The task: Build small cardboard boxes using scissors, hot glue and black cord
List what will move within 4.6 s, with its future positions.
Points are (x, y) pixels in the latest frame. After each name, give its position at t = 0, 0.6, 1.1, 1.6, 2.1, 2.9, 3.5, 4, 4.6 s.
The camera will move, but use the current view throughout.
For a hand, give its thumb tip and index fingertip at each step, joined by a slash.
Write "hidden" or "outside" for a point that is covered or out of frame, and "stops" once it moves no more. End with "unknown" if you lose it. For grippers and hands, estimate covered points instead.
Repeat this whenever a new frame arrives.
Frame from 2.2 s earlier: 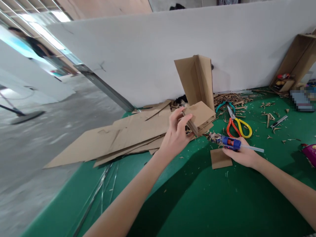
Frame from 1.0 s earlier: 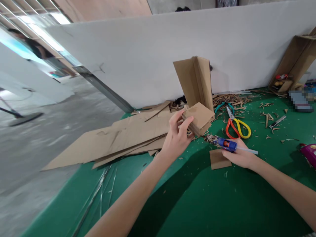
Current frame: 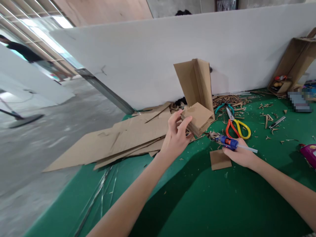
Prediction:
blue hot glue gun: (227, 142) (228, 141) (229, 140) (230, 138) (231, 136) (231, 137) (230, 139) stops
right hand: (223, 150)/(229, 153) (224, 148)/(229, 151) (225, 147)/(231, 150) (227, 145)/(232, 149) (227, 144)/(233, 147) (227, 145)/(233, 147) (226, 146)/(231, 149) stops

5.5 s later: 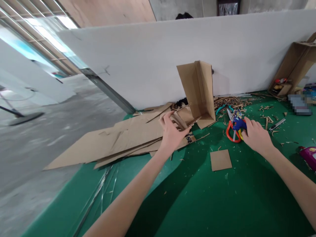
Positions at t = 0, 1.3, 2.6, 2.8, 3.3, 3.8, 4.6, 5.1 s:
small cardboard box: (183, 119) (206, 131) (211, 135) (212, 136) (213, 137) (216, 137) (217, 138) (218, 139)
square cardboard piece: (221, 160) (232, 132) (230, 134) (228, 136) (227, 138) (225, 140) (224, 142) (224, 142)
left hand: (190, 127)/(175, 113) (209, 141)/(202, 126) (211, 147)/(207, 125) (211, 148)/(208, 126) (212, 149)/(210, 126) (214, 150)/(212, 127) (215, 152)/(214, 130) (216, 152)/(214, 130)
right hand: (244, 130)/(244, 119) (235, 129)/(237, 124) (233, 129)/(236, 123) (231, 131)/(234, 129) (230, 132)/(235, 134) (228, 136)/(233, 136) (226, 138)/(233, 139) (226, 137)/(234, 139)

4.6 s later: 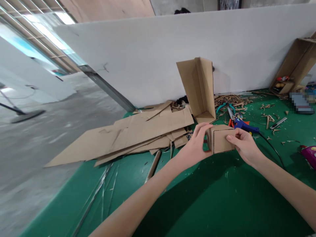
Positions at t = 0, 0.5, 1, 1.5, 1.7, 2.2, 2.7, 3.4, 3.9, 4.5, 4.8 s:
small cardboard box: (218, 137) (219, 137) (219, 138) (219, 138) (221, 140) (222, 143) (222, 143) (217, 138) (212, 135) (192, 133) (193, 128)
blue hot glue gun: (241, 124) (241, 124) (241, 124) (241, 124) (241, 124) (241, 124) (241, 124) (241, 124) (241, 124) (243, 120) (251, 116)
square cardboard piece: (224, 141) (225, 141) (224, 141) (223, 142) (223, 143) (223, 145) (223, 145) (218, 139) hidden hidden hidden
left hand: (215, 151)/(214, 128) (216, 151)/(214, 128) (215, 151)/(215, 129) (214, 152)/(216, 128) (214, 153)/(218, 131) (219, 159)/(217, 133) (219, 159)/(218, 132) (215, 151)/(212, 127) (209, 146)/(205, 124) (168, 126)/(194, 119) (179, 120)/(197, 118)
right hand: (227, 136)/(233, 138) (227, 136)/(234, 138) (226, 137)/(235, 139) (225, 138)/(235, 140) (225, 139)/(234, 140) (224, 140)/(232, 140) (224, 140)/(231, 141) (230, 130)/(231, 134) (231, 133)/(230, 133) (249, 125)/(248, 117) (247, 123)/(248, 114)

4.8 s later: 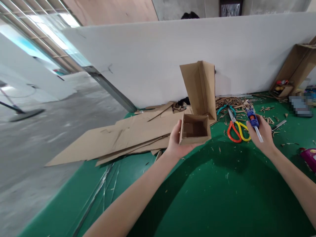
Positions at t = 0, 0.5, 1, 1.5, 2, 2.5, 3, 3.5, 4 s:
small cardboard box: (195, 129) (200, 134) (204, 141) (203, 140) (199, 136) (194, 136) (198, 139) (203, 143) (202, 144)
blue hot glue gun: (252, 118) (226, 146) (221, 151) (221, 151) (221, 151) (221, 151) (218, 154) stops
left hand: (182, 121)/(199, 120) (192, 122)/(199, 125) (204, 126)/(207, 131) (202, 125)/(204, 129) (197, 123)/(198, 127) (193, 121)/(195, 125) (198, 124)/(202, 129) (201, 127)/(209, 133) (203, 128)/(211, 135)
right hand: (248, 125)/(249, 117) (229, 149)/(226, 141) (228, 153)/(228, 149) (228, 153)/(229, 151) (230, 152)/(230, 150) (230, 153)/(229, 149) (226, 156)/(225, 150) (224, 156)/(226, 152) (223, 157)/(224, 152)

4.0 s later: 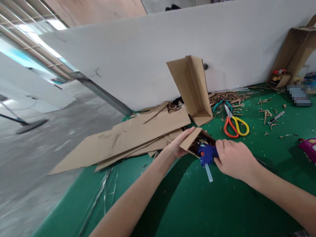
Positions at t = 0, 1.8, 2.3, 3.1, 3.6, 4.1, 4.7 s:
small cardboard box: (197, 143) (196, 148) (194, 145) (192, 144) stops
blue hot glue gun: (207, 154) (209, 155) (209, 154) (212, 152) (212, 153) (213, 151) (214, 150)
left hand: (196, 127)/(206, 133) (198, 129)/(206, 137) (195, 128)/(205, 135) (193, 127)/(201, 133) (193, 127)/(202, 135) (191, 127)/(198, 132) (190, 126)/(197, 132)
right hand: (218, 154)/(219, 150) (221, 152)/(217, 143) (223, 151)/(223, 149) (225, 151)/(225, 146) (225, 151)/(225, 147) stops

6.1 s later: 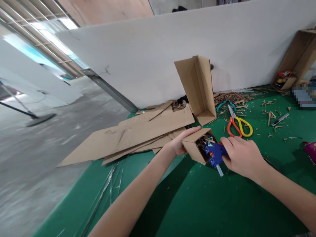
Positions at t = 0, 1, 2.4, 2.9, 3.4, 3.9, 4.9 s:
small cardboard box: (198, 145) (194, 128) (210, 134) (210, 134) (210, 134) (209, 134) (221, 130)
blue hot glue gun: (215, 153) (221, 144) (239, 124) stops
left hand: (200, 126)/(209, 135) (185, 116)/(192, 115) (176, 115)/(185, 110) (163, 110)/(177, 112) (195, 142)/(198, 139) (194, 158)/(195, 161) (202, 136)/(208, 126)
right hand: (227, 152)/(223, 143) (232, 143)/(228, 133) unknown

